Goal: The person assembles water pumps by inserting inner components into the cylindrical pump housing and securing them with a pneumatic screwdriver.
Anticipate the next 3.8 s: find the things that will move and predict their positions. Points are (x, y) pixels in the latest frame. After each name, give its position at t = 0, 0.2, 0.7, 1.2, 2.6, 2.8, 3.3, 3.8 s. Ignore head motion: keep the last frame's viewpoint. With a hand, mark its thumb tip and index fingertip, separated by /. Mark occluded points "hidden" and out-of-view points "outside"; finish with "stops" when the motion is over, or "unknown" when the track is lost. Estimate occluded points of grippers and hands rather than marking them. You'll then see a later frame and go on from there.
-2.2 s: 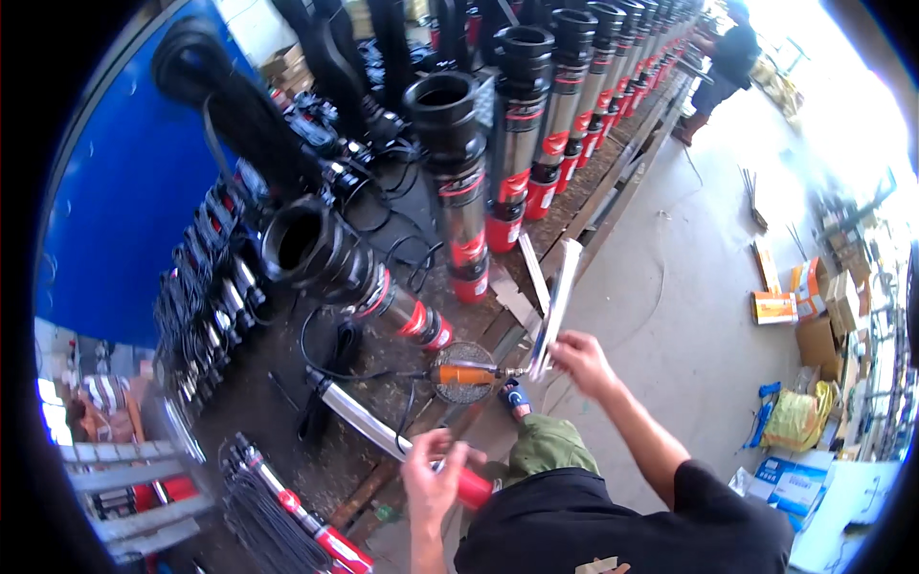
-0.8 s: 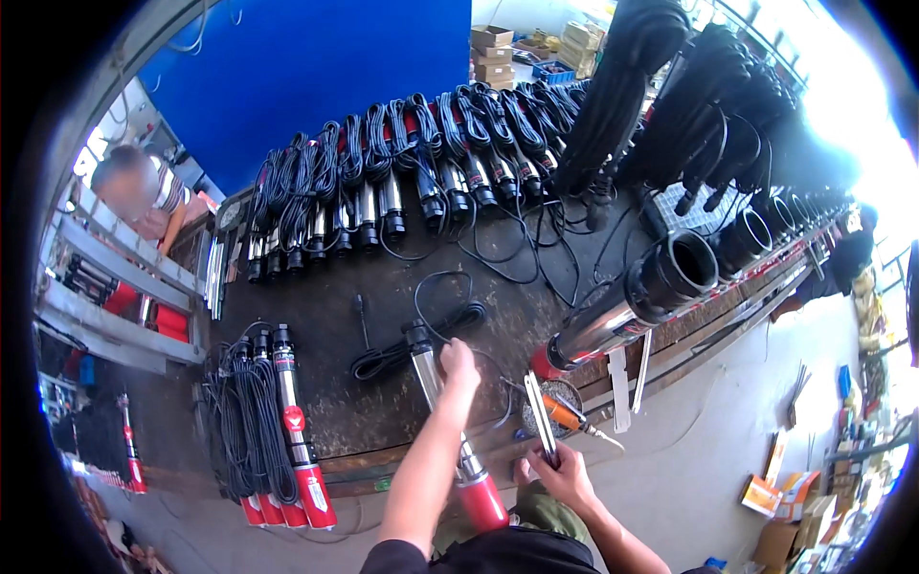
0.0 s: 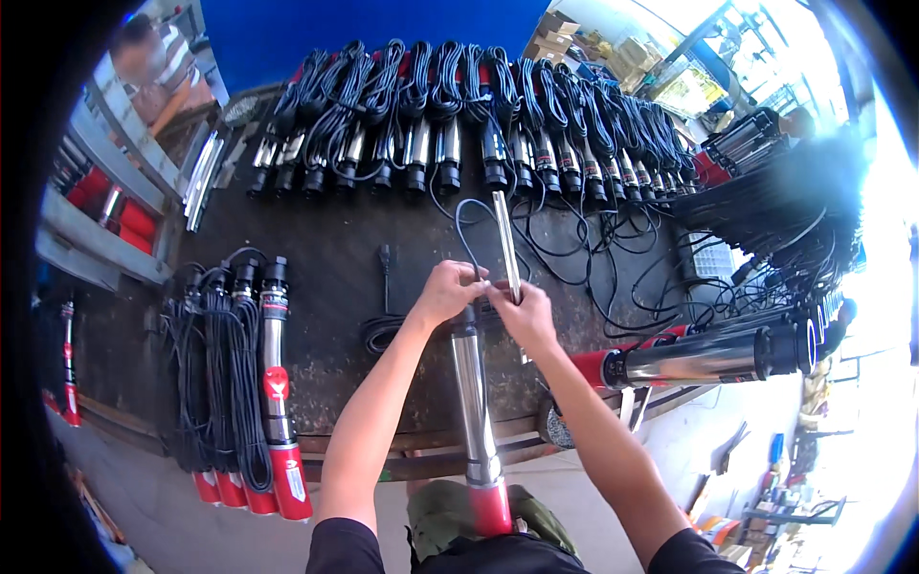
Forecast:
long shiny metal cable guard strip: (510, 265) (500, 276) (472, 309) (473, 376) (470, 388) stops
left hand: (484, 284)/(485, 280) (483, 283)/(479, 291) (469, 274)/(469, 286) (466, 272)/(468, 288) (472, 361)/(444, 353) (472, 361)/(444, 353) (475, 361)/(446, 353) (478, 363)/(449, 336)
right hand: (489, 289)/(495, 287) (482, 302)/(485, 302) (473, 345)/(487, 337) (473, 419)/(486, 394) (566, 442)/(563, 438) (561, 443)/(564, 437) (562, 438)/(565, 434) (482, 340)/(481, 332)

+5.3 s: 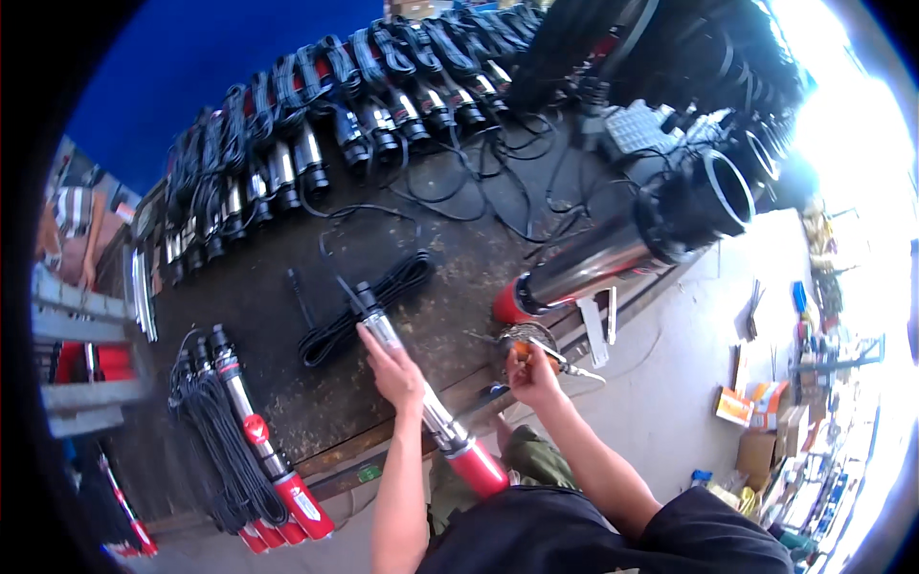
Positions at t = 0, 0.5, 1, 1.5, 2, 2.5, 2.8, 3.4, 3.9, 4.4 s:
long shiny metal cable guard strip: (406, 370) (406, 375) (414, 368) (412, 364) (412, 363) (412, 364) (414, 366) (404, 341) (399, 338) (403, 332)
orange pneumatic screwdriver: (534, 353) (525, 371) (430, 277) (428, 273) (425, 276) (429, 281) (427, 281) (422, 281) (411, 286) (393, 274)
left hand: (393, 344)/(358, 326) (389, 346)/(357, 328) (400, 345)/(366, 326) (402, 345)/(365, 326) (402, 344)/(367, 326) (403, 343)/(367, 326) (403, 342)/(367, 325) (412, 340)/(373, 321) (413, 337)/(373, 332) (416, 332)/(380, 333)
right hand: (532, 343)/(520, 353) (510, 364)/(531, 304) (391, 285)/(387, 270) (389, 282)/(387, 267) (388, 286)/(387, 273) (390, 288)/(389, 277) (386, 291)/(387, 280) (382, 290)/(376, 273) (371, 299)/(367, 289) (364, 293)/(360, 288)

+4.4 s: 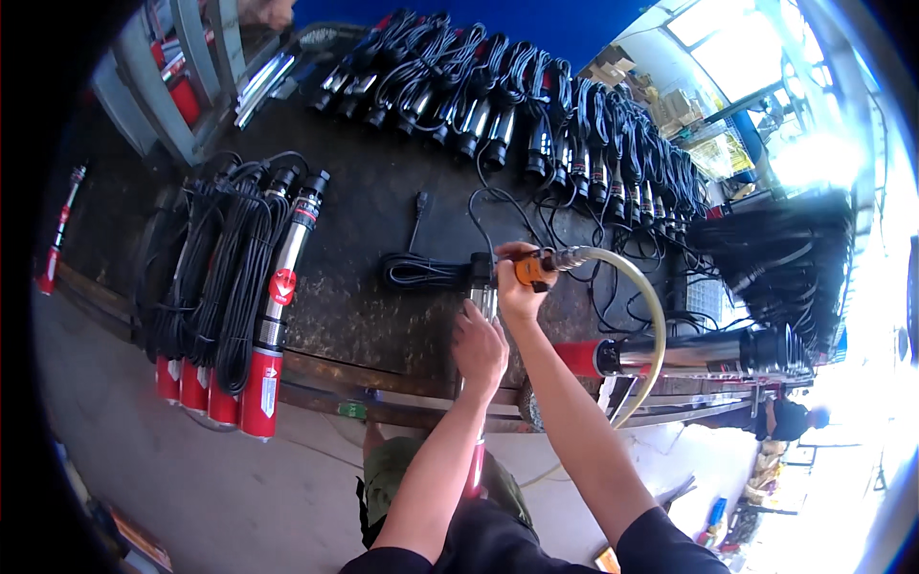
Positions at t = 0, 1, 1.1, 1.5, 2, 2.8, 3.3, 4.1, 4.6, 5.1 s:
long shiny metal cable guard strip: (488, 316) (480, 354) (480, 354) (480, 354) (480, 354) (473, 350) (468, 348) (481, 357) (480, 354) (477, 348)
orange pneumatic screwdriver: (534, 268) (652, 500) (652, 499) (653, 494) (649, 497) (540, 449) (535, 434) (576, 456) (574, 454) (551, 421)
left hand: (492, 323)/(466, 302) (541, 398)/(539, 397) (553, 401)/(549, 400) (557, 400)/(561, 405) (539, 434)/(547, 436) (467, 418)/(472, 420) (428, 415)/(436, 410) (472, 427)/(478, 431) (475, 421)/(482, 426) (466, 412)/(479, 415)
right hand: (507, 263)/(509, 257) (641, 472)/(652, 472) (641, 473)/(652, 472) (641, 470)/(653, 467) (630, 478)/(641, 468) (514, 430)/(524, 423) (509, 419)/(517, 415) (549, 441)/(558, 431) (547, 437)/(557, 427) (525, 408)/(533, 398)

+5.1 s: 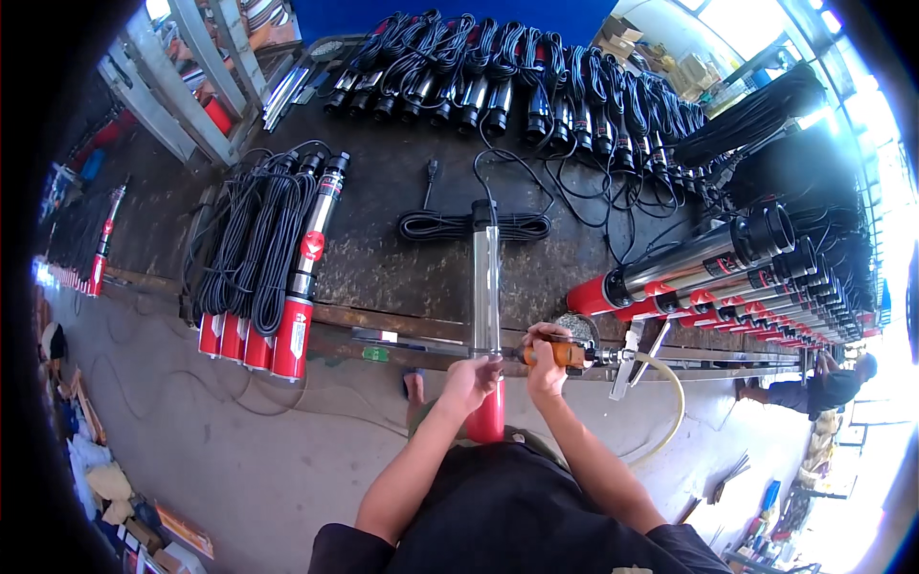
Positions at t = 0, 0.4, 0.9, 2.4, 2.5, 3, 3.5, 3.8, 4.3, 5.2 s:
long shiny metal cable guard strip: (491, 291) (489, 291) (488, 288) (347, 221) (356, 220) hidden hidden hidden hidden hidden
steel water pump with red base: (487, 320) (486, 321) (484, 320) (336, 254) stops
orange pneumatic screwdriver: (561, 353) (543, 350) (603, 361) (577, 340) stops
coiled black power cable: (472, 227) (472, 227) (472, 227) (450, 192) (458, 182) (315, 233) (322, 236) stops
steel water pump with red base and labels: (675, 264) (675, 264) (675, 264) (675, 264) (675, 264) (675, 264) (675, 264) (675, 264) (640, 268) (520, 373)
left hand: (486, 356)/(498, 359) (486, 356)/(499, 360) (495, 358)/(466, 346) (368, 283)/(355, 258) (386, 274)/(368, 258) (280, 286)/(273, 282) (494, 349)/(495, 341) (745, 249)/(748, 198) (743, 206)/(746, 197) (583, 506)/(602, 488)
right hand: (536, 343)/(543, 331) (516, 340)/(521, 334) (594, 334)/(582, 323) (495, 232)/(499, 210) (481, 222)/(477, 197) (327, 281)/(340, 240) (544, 360)/(592, 322) (538, 366)/(588, 324) (540, 374)/(580, 328) (712, 112)/(740, 121)

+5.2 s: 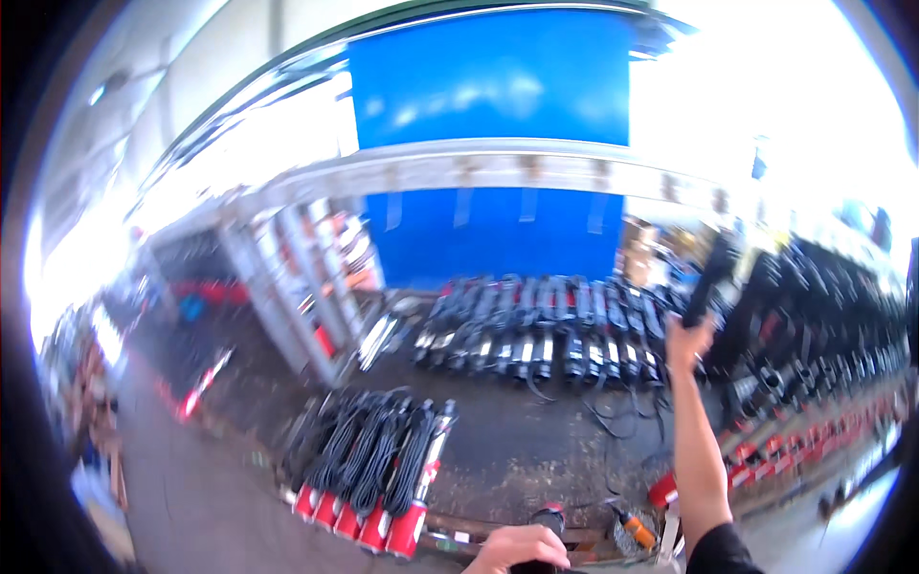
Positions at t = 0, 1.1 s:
steel water pump with red base and labels: (543, 538) (514, 537)
coiled black power cable: (708, 287) (572, 460)
left hand: outside/(562, 568) (515, 573)/(522, 539)
right hand: (674, 316)/(697, 308) (517, 419)/(522, 408)

